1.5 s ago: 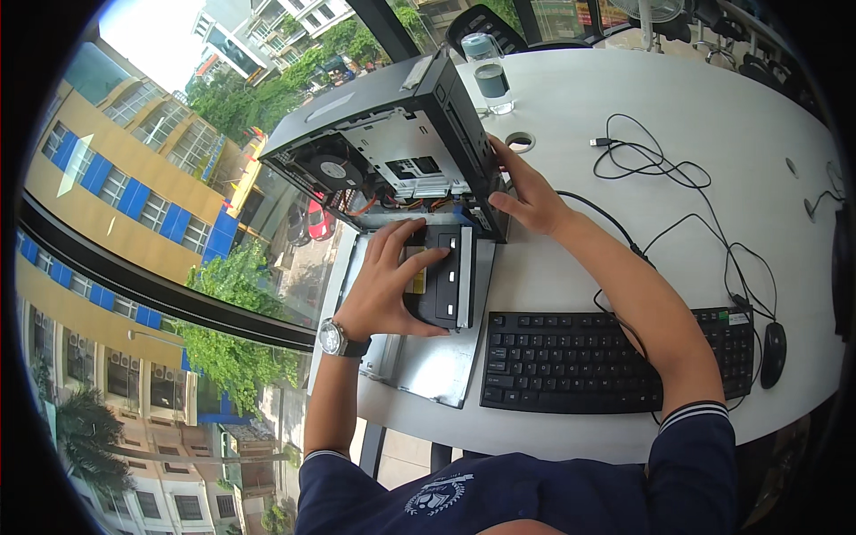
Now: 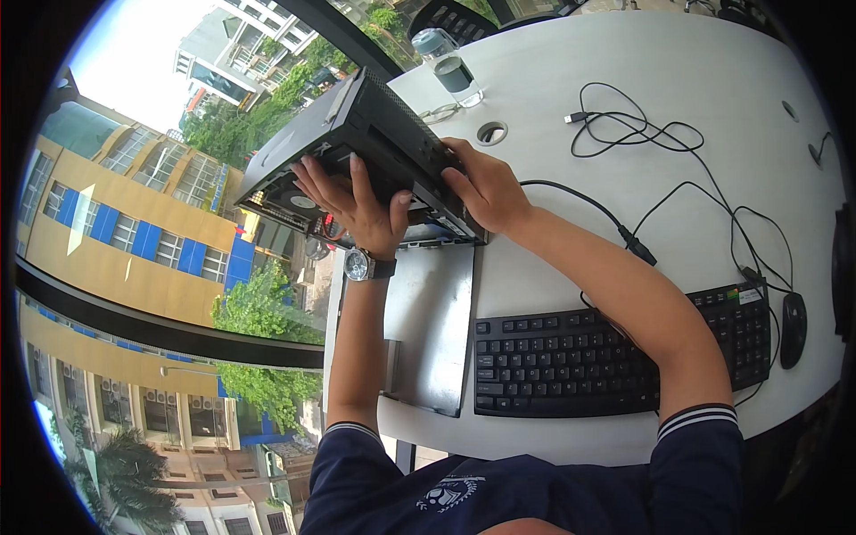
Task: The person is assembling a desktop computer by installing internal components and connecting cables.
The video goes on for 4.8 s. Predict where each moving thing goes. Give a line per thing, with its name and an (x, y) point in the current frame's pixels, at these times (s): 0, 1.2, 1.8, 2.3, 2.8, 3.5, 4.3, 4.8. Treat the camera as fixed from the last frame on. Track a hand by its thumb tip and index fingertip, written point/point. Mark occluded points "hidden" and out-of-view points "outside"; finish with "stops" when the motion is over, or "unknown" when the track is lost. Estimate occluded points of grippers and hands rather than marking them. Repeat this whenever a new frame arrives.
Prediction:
black desktop computer case: (368, 154) (375, 155) (371, 158) (364, 164) (364, 154) (371, 138) (358, 137) (357, 132)
left hand: (420, 197)/(363, 151) (422, 180)/(289, 179) (420, 177)/(295, 170) (397, 207)/(274, 197) (306, 237)/(292, 223) (310, 180)/(326, 162) (313, 180)/(326, 161) (319, 176)/(329, 162)
right hand: (445, 171)/(445, 146) (439, 181)/(443, 149) (442, 179)/(442, 145) (446, 172)/(447, 139) (349, 236)/(353, 221) (351, 211)/(346, 203) (350, 184)/(345, 175) (356, 171)/(351, 160)

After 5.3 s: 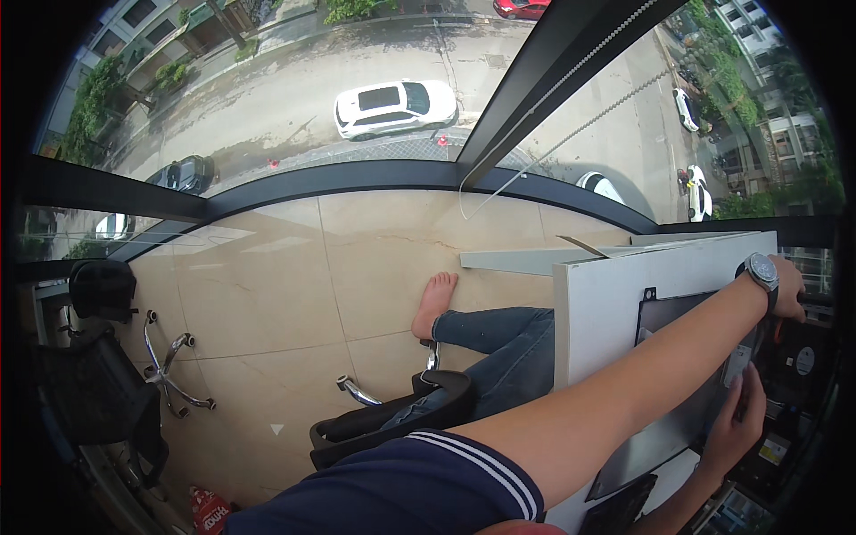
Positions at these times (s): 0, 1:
black desktop computer case: (789, 395) (771, 338)
metal case side panel: (669, 401) (663, 375)
left hand: (796, 323)/(792, 297) (739, 251)/(739, 202)
right hand: (733, 385)/(749, 372) (588, 470)/(591, 466)

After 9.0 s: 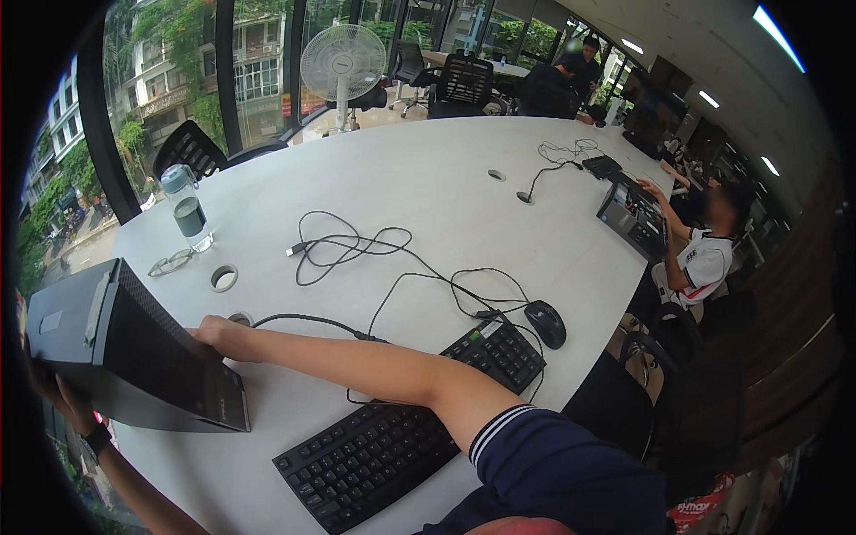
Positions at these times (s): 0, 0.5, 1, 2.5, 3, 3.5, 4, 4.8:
black desktop computer case: (127, 354) (127, 421) (114, 435) (127, 437) (117, 429) (133, 415) (138, 363) (150, 361)
right hand: (184, 336)/(189, 357) (161, 376)/(199, 419) (163, 457)/(180, 452) (134, 323)/(155, 339) (110, 309)/(119, 338) (177, 309)/(166, 321) (225, 318)/(222, 341) (267, 311)/(259, 304)

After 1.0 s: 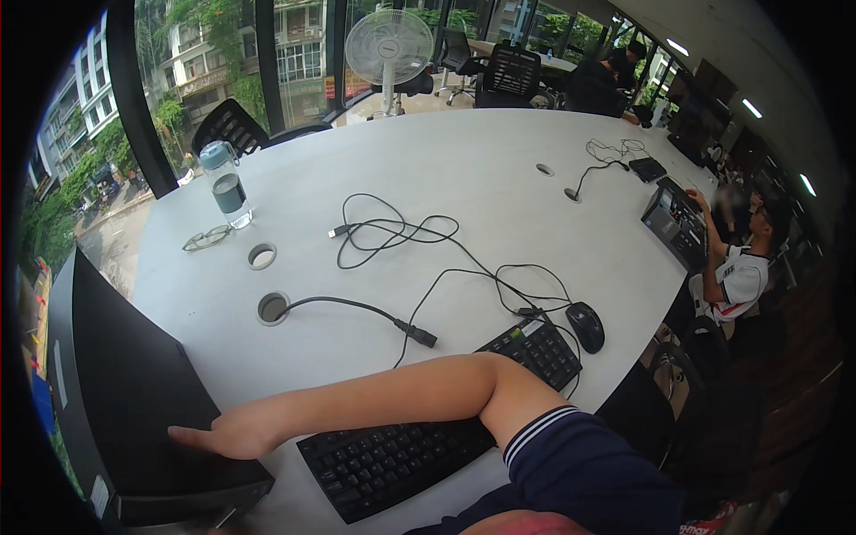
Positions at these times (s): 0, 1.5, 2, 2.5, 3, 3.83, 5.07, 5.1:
black desktop computer case: (134, 408) (147, 409) (138, 401) (156, 389) (166, 337) (178, 334) (187, 370) (187, 369)
thick black power cable: (354, 304) (354, 304) (354, 304) (354, 304) (354, 304) (354, 304) (347, 336) (345, 337)
right hand: (184, 433)/(201, 428) (164, 297)/(186, 313) (141, 281)/(148, 310) (211, 286)/(199, 296) (262, 298)/(256, 320) (306, 293)/(297, 285) (367, 367)/(357, 325) (359, 367)/(355, 323)

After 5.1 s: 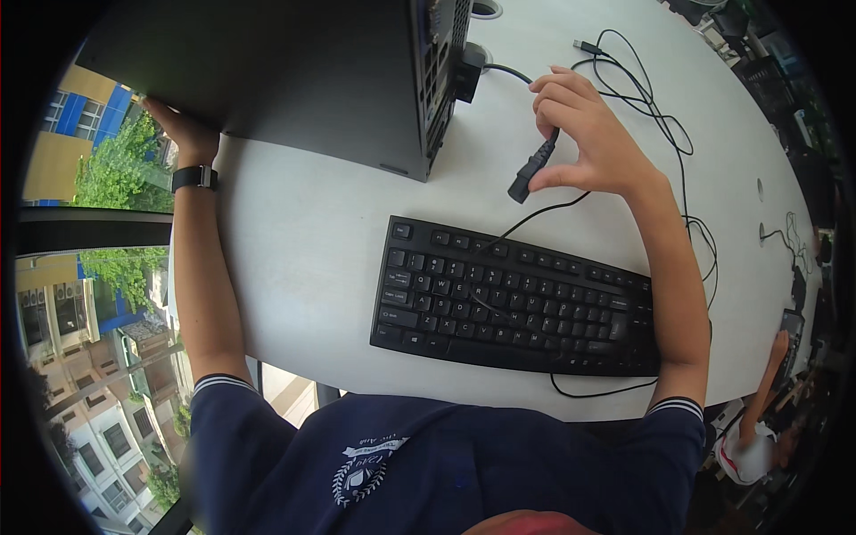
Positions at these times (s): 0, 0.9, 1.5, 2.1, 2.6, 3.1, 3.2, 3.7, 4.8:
black desktop computer case: (301, 74) (298, 78) (296, 81) (309, 63) (328, 56) (359, 62) (361, 63) (381, 60) (339, 37)
thick black power cable: (547, 144) (505, 145) (505, 162) (500, 143) (519, 155) (509, 158) (504, 160) (498, 157) (534, 153)
thin black USB cable: (639, 96) (639, 96) (639, 96) (639, 96) (639, 96) (639, 96) (639, 96) (639, 96) (618, 74)
right hand: (527, 186)/(559, 140) (474, 144)/(505, 187) (464, 169)/(483, 151) (455, 161)/(468, 146) (499, 170)/(510, 141) (490, 176)/(496, 148) (473, 171)/(481, 146) (465, 164)/(475, 141) (600, 44)/(610, 59)

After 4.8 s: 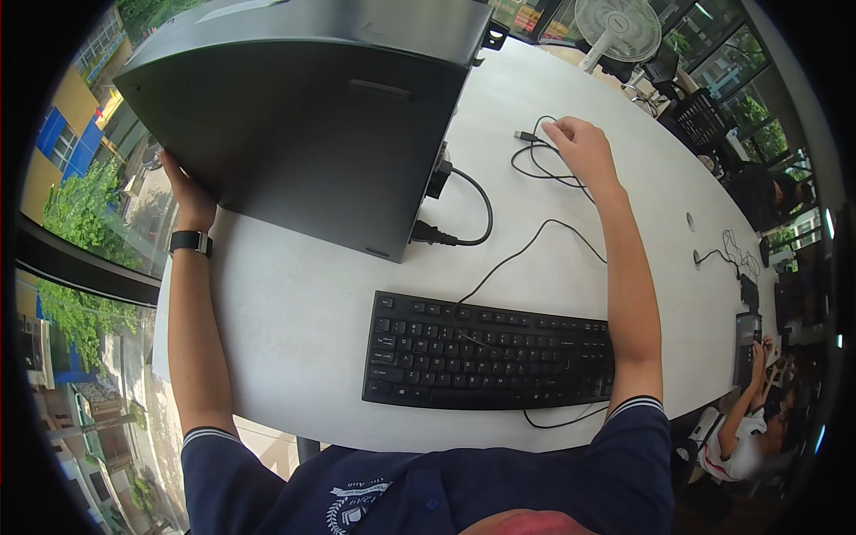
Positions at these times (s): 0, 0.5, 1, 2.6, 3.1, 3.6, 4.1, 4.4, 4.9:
black desktop computer case: (321, 127) (310, 121) (286, 119) (277, 118) (279, 147) (290, 141) (309, 152) (306, 138) (318, 135)
thin black USB cable: (551, 154) (548, 152) (513, 218) (541, 200) stops
thin black USB cable: (548, 222) (548, 222) (548, 222) (548, 222) (584, 247) (578, 247) (597, 261) (572, 294) (541, 278)
right hand: (535, 134)/(544, 144) (551, 145)/(554, 145) (504, 192)/(506, 190) (620, 209)/(623, 200) (639, 326)/(640, 317) (662, 294)/(664, 285) (729, 250)/(724, 233) (708, 212)/(683, 186) (534, 202)/(533, 203)

